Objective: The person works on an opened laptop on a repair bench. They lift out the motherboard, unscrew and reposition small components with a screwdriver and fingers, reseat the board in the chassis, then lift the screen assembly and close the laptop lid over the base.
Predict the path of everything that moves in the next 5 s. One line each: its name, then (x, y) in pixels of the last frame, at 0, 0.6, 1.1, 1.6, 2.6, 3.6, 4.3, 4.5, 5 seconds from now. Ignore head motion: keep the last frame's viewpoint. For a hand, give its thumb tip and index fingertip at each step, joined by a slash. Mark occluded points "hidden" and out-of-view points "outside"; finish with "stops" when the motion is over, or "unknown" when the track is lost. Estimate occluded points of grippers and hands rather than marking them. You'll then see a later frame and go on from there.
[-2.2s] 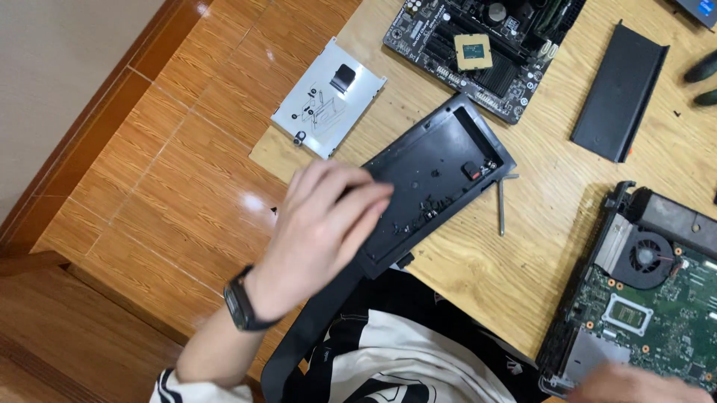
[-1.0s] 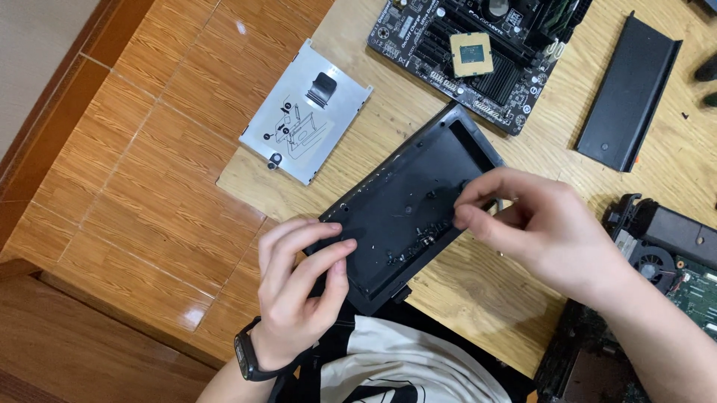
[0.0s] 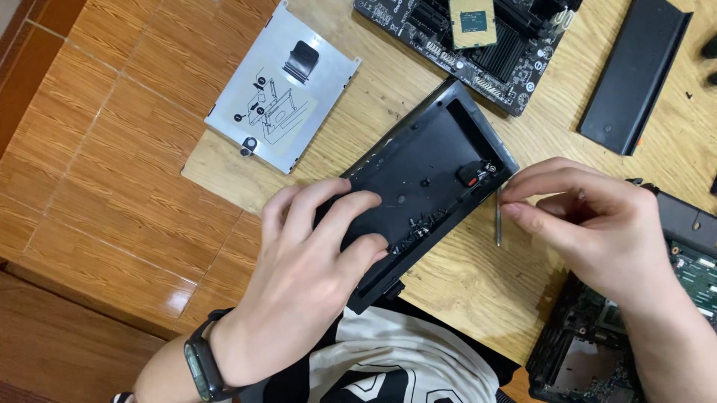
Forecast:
thin red precision screwdriver: hidden hidden hidden hidden (488, 191) (430, 236) (486, 179) (489, 173) (519, 226)
left hand: (373, 267)/(374, 246) (383, 263)/(407, 220) (385, 262)/(404, 222) (380, 256)/(396, 215) (407, 222)/(407, 201) (345, 249)/(367, 219) (379, 220)/(386, 193) (376, 213)/(380, 193) (412, 228)/(402, 204)
right hand: (512, 212)/(510, 195) (455, 237)/(446, 214) (493, 223)/(482, 205) (519, 203)/(509, 189) (479, 189)/(485, 169) (419, 242)/(406, 218) (456, 196)/(448, 177) (458, 186)/(451, 166) (458, 205)/(450, 173)

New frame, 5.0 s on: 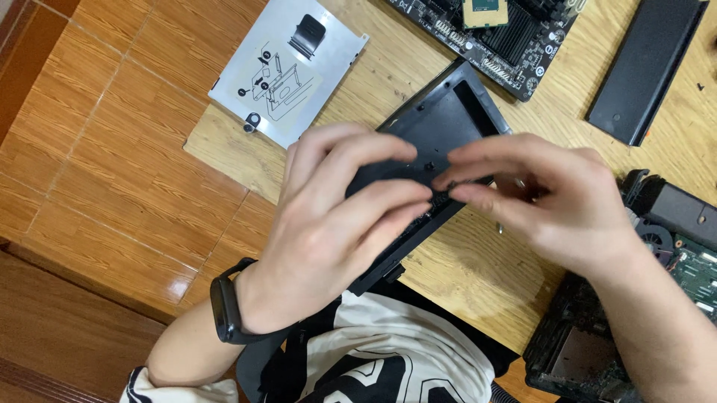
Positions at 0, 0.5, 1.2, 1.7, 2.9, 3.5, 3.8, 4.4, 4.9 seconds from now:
thin red precision screwdriver: (527, 213) (571, 290) (583, 333) hidden hidden (555, 299) (558, 316) hidden hidden
small metal bracket: (440, 196) (456, 270) (475, 296) hidden (413, 247) (444, 313) (445, 323) (522, 247) hidden
left hand: (418, 213)/(409, 189) (443, 277)/(446, 256) (461, 300)/(472, 283) (349, 214)/(357, 199) (402, 258)/(397, 241) (439, 319)/(436, 315) (441, 319)/(437, 320) (442, 244)/(442, 231) (405, 210)/(402, 199)
right hand: (464, 193)/(457, 161) (470, 281)/(491, 252) (482, 298)/(510, 282) (506, 167)/(512, 152) (434, 248)/(426, 233) (459, 311)/(458, 298) (461, 322)/(460, 307) (525, 256)/(522, 245) (539, 311)/(527, 290)

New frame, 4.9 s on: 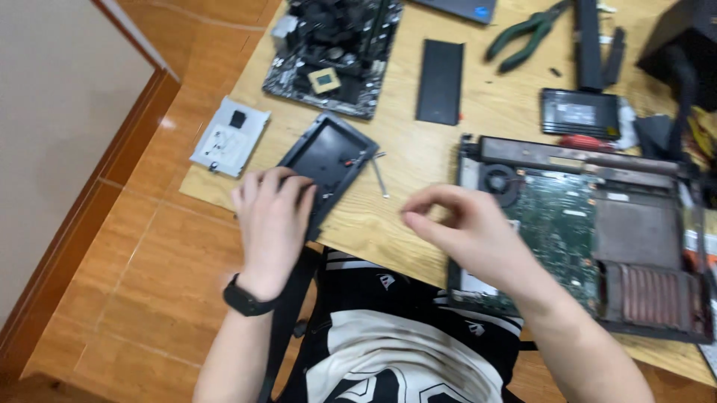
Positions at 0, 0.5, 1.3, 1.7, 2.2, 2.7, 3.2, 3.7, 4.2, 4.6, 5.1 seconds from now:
thin red precision screwdriver: hidden hidden (561, 311) (546, 312) hidden hidden hidden hidden hidden hidden hidden
small metal bracket: hidden hidden (499, 301) (490, 306) (482, 307) (474, 309) (466, 310) (472, 314) (468, 313) (457, 287) (459, 285)
left hand: (312, 188)/(307, 182) (298, 193)/(294, 188) (481, 311)/(490, 295) (473, 310)/(484, 300) (455, 315)/(487, 287) (438, 300)/(449, 275) (462, 324)/(467, 303) (464, 321)/(468, 308) (458, 323)/(462, 302) (441, 297)/(445, 279) (442, 292)/(444, 279)
right hand: (408, 216)/(404, 211) (303, 162)/(297, 136) (584, 314)/(546, 299) (590, 310)/(549, 310) (471, 311)/(475, 296) (467, 303)/(470, 293) (474, 318)/(475, 311) (476, 319)/(482, 304) (476, 322)/(481, 310) (461, 308)/(462, 293) (467, 302)/(462, 290)

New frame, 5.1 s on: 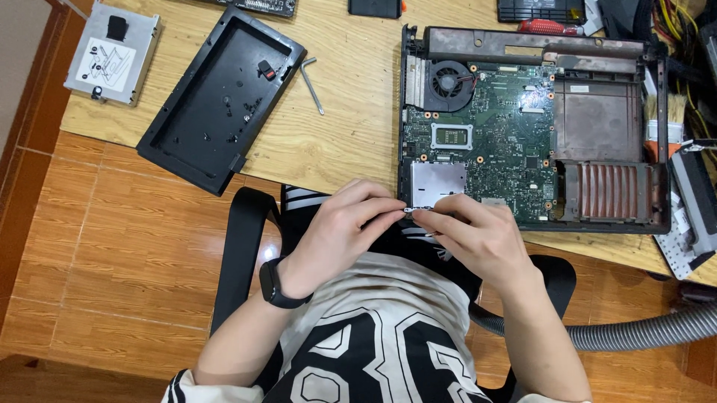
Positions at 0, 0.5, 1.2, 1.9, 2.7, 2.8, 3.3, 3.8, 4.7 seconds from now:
thin red precision screwdriver: hidden hidden (441, 243) (437, 237) (474, 219) (479, 206) (462, 199) (451, 205) (458, 211)
right hand: (428, 227)/(420, 214) (434, 229)/(418, 212) (436, 235)/(418, 219) (426, 238)/(417, 221) (485, 201)/(465, 194) (488, 196)/(468, 187) (462, 189)/(451, 191) (444, 200)/(436, 196) (428, 216)/(448, 203)

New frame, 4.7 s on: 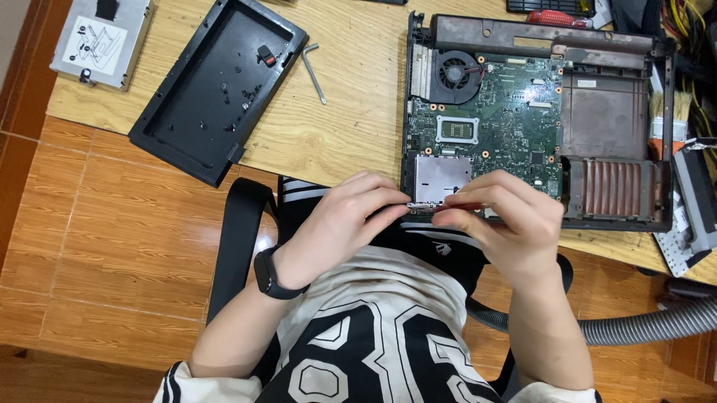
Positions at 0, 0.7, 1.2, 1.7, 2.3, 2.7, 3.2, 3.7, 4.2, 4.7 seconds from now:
open laptop base with green motherboard: (539, 122) (539, 122) (539, 122) (539, 122) (535, 124) (517, 132) (461, 144) (457, 144) (460, 144) (481, 130)
thin red precision screwdriver: (466, 206) (480, 197) hidden hidden outside hidden hidden hidden (589, 193) hidden
left hand: (401, 214)/(402, 199) (419, 228)/(418, 204) (296, 135)/(283, 96) (441, 222)/(456, 188) (426, 177)/(401, 123) (434, 165)/(404, 123) (346, 143)/(334, 112) (348, 131)/(321, 111) (358, 158)/(329, 107) (364, 164)/(332, 105)
right hand: (434, 210)/(456, 197) (464, 193)/(465, 189) (696, 350)/(597, 381) outside outside (700, 122)/(661, 154) (637, 151)/(607, 181) (585, 159)/(558, 178) (620, 157)/(585, 177) (599, 161)/(570, 171)

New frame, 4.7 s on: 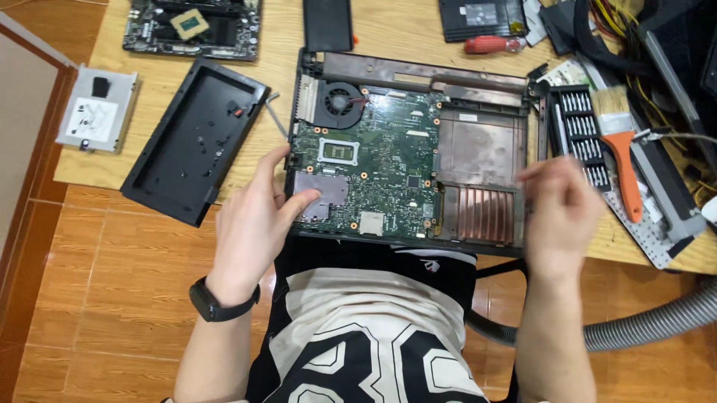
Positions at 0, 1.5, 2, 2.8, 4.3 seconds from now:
left hand: (315, 197)/(282, 150) (320, 245)/(298, 211) (312, 243)/(299, 208) (307, 228)/(297, 197) (675, 50)/(652, 38)
right hand: (539, 168)/(517, 180) (501, 184)/(502, 167) (588, 169)/(588, 156) (537, 193)/(540, 178) outside

